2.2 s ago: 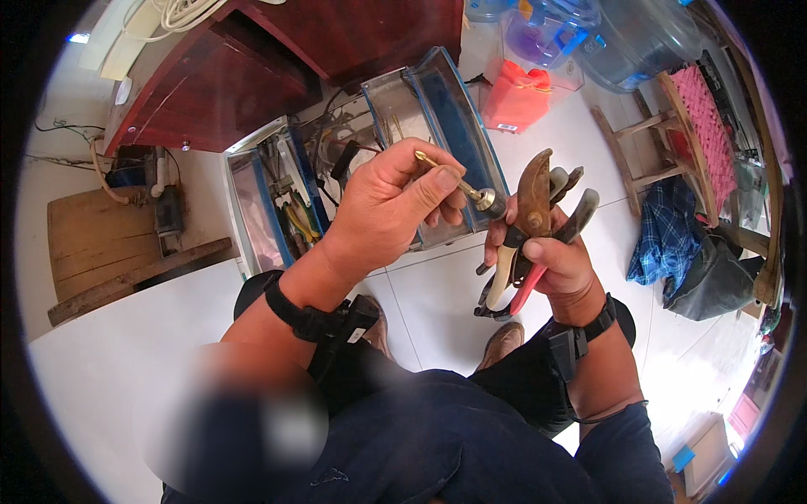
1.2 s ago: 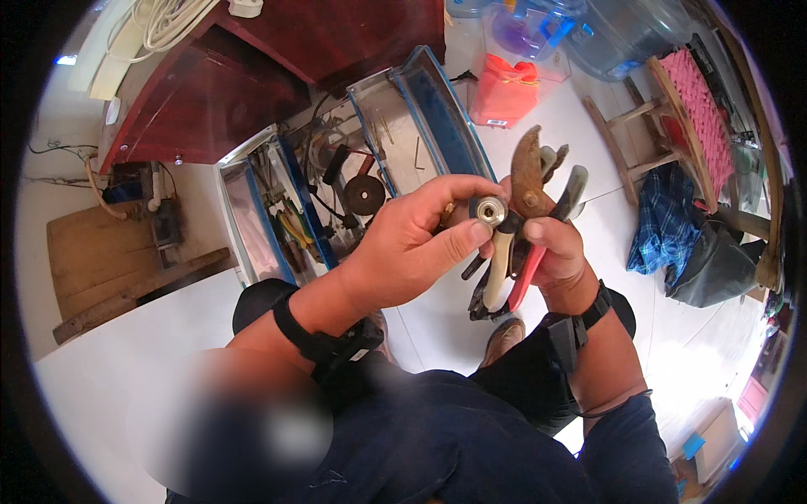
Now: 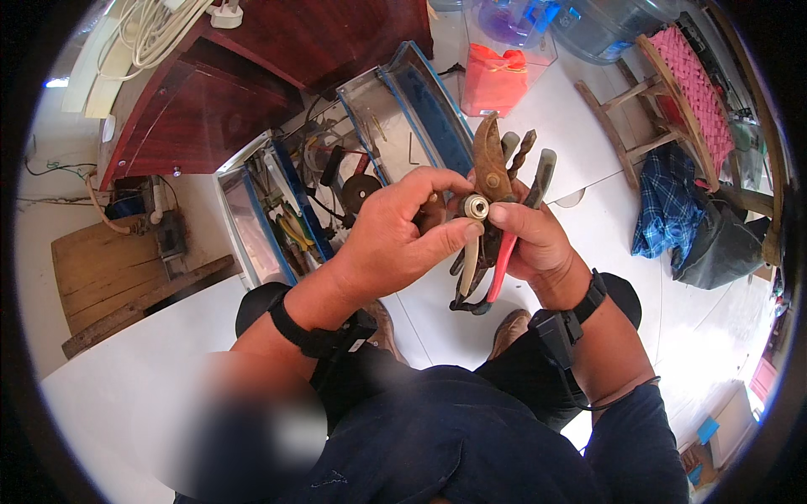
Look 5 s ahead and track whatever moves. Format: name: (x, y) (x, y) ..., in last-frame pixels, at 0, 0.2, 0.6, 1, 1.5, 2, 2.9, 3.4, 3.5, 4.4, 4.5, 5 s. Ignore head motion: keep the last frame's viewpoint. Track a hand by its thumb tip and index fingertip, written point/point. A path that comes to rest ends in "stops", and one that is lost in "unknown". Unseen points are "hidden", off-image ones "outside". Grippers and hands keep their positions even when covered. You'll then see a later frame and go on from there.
bunch of rusty pruning shears and hand tools: (499, 202) (501, 197) (498, 192) (496, 191) (504, 191) (504, 190) (491, 205) (505, 201) (506, 200) (476, 223) (474, 227) (463, 251)
black and silver drill chuck: (475, 208) (477, 202) (468, 197) (464, 193) (466, 191) (467, 192) (457, 209) (339, 131) (319, 128) (428, 200) (428, 208) hidden
gold drill bit: (428, 192) (426, 189) (424, 180) (432, 190) (437, 195) (438, 200) (440, 208) (290, 126) (275, 125) (407, 163) (416, 167) (360, 146)
left hand: (466, 222)/(461, 189) (429, 181)/(442, 166) (426, 182)/(437, 165) (440, 198)/(447, 184) (444, 203)/(448, 187) (448, 205)/(455, 189) (460, 221)/(459, 198) (320, 125)/(338, 113) (301, 119)/(321, 111) (424, 177)/(434, 183) (427, 177)/(439, 189) (410, 167)/(428, 176)
right hand: (497, 206)/(466, 176) (501, 205)/(469, 173) (487, 200)/(467, 171) (481, 199)/(469, 171) (482, 195)/(478, 175) (480, 192)/(478, 174) (473, 205)/(466, 190) (491, 194)/(479, 180) (493, 191)/(480, 178) (469, 228)/(446, 200) (469, 239)/(443, 206) (455, 269)/(428, 226)

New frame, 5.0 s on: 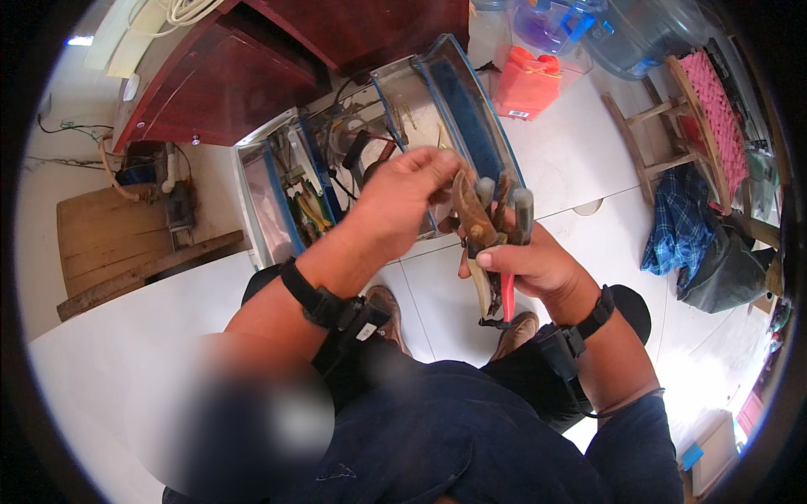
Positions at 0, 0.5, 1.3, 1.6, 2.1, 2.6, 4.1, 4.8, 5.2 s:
bunch of rusty pruning shears and hand tools: (492, 242) (490, 214) (479, 212) (471, 215) (512, 184) (545, 182) (578, 192) (564, 186) (562, 187)
gold drill bit: (397, 126) (344, 108) (352, 113) (348, 111) (352, 103) hidden (455, 211) stops
gray steel drill bit: hidden hidden hidden hidden hidden hidden (422, 90) (442, 72) (422, 64)
left hand: (446, 154)/(462, 165) (348, 103)/(361, 98) (359, 108)/(371, 106) (356, 107)/(367, 106) (366, 105)/(371, 109) (440, 192)/(437, 184) (420, 90)/(423, 93) (430, 81)/(437, 44) (416, 72)/(415, 27)
right hand: (484, 258)/(458, 215) (480, 210)/(466, 193) (468, 205)/(458, 190) (457, 211)/(453, 201) (503, 173)/(490, 164) (541, 171)/(521, 155) (578, 187)/(555, 164) (563, 183)/(541, 159) (561, 185)/(541, 160)

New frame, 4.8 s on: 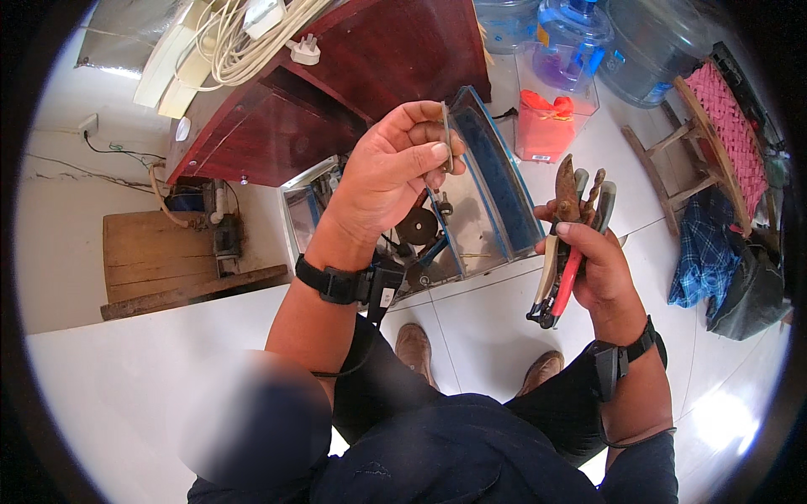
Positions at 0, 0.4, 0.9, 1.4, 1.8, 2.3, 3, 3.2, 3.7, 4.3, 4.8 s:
bunch of rusty pruning shears and hand tools: (571, 229) (569, 230) (568, 232) (569, 234) (570, 231) (571, 230) (577, 237) (579, 241) (583, 240) stops
gray steel drill bit: (448, 136) (433, 128) (424, 129) (417, 143) (434, 170) hidden hidden hidden hidden hidden hidden
left hand: (437, 146)/(443, 110) (427, 137)/(424, 95) (416, 130)/(414, 100) (405, 130)/(409, 123) (433, 168)/(434, 167) (441, 203)/(442, 191) (442, 210)/(439, 197) (446, 211)/(447, 199) (448, 207)/(449, 192) (449, 209)/(448, 194) (424, 170)/(425, 164)
right hand: (568, 227)/(551, 204) (566, 229)/(550, 205) (566, 231)/(550, 207) (565, 229)/(550, 206) (566, 227)/(551, 206) (566, 227)/(552, 206) (572, 236)/(556, 211) (575, 240)/(558, 214) (581, 239)/(561, 214) stops

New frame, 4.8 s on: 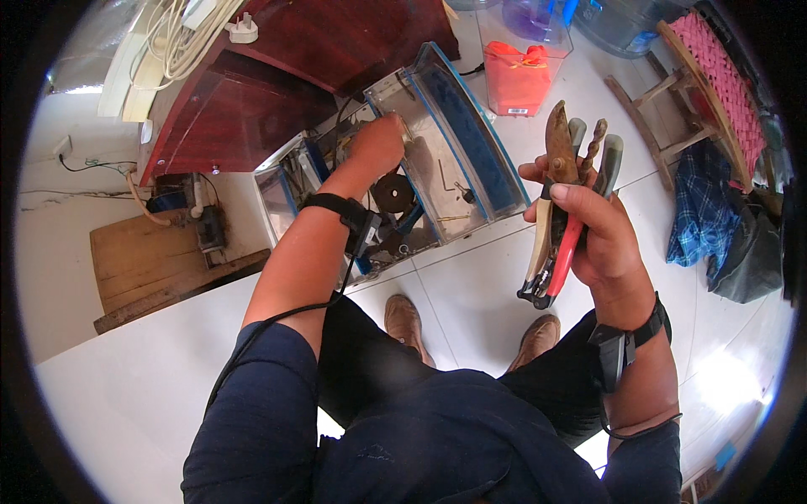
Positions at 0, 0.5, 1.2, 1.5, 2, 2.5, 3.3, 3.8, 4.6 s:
bunch of rusty pruning shears and hand tools: (567, 190) (555, 187) (549, 186) (550, 184) (547, 183) (543, 182) (551, 184) stops
black and silver drill chuck: (468, 195) (468, 195) (468, 195) (468, 195) (468, 195) (468, 195) (468, 195) (451, 179) hidden
gray steel drill bit: hidden (388, 112) (371, 113) (363, 111) (352, 116) (343, 119) hidden hidden hidden
left hand: (394, 135)/(394, 129) (389, 117)/(395, 112) (367, 90)/(374, 90) (356, 92)/(366, 92) (349, 93)/(356, 95) (344, 93)/(347, 95) (459, 203)/(456, 193) (449, 185)/(443, 174) (444, 189)/(447, 184)
right hand: (563, 190)/(541, 162) (549, 183)/(531, 159) (543, 181)/(526, 158) (543, 179)/(526, 156) (543, 178)/(524, 157) (537, 175)/(519, 156) (547, 174)/(525, 159) (551, 175)/(530, 159) (551, 179)/(531, 158)

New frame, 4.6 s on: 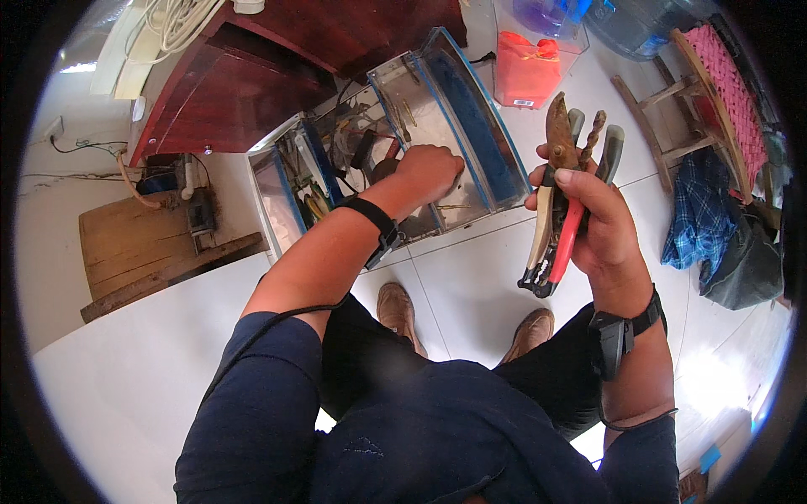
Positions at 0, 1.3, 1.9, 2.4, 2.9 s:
bunch of rusty pruning shears and hand tools: (567, 180) (556, 179) (542, 180) (545, 188) (422, 182)
left hand: (445, 176)/(448, 171) (271, 161)/(275, 155) (314, 196)/(307, 182) (332, 167)/(322, 155) (280, 178)/(282, 173)
right hand: (564, 173)/(542, 150) (554, 174)/(533, 154) (537, 179)/(520, 161) (543, 179)/(521, 161) (411, 177)/(406, 168)

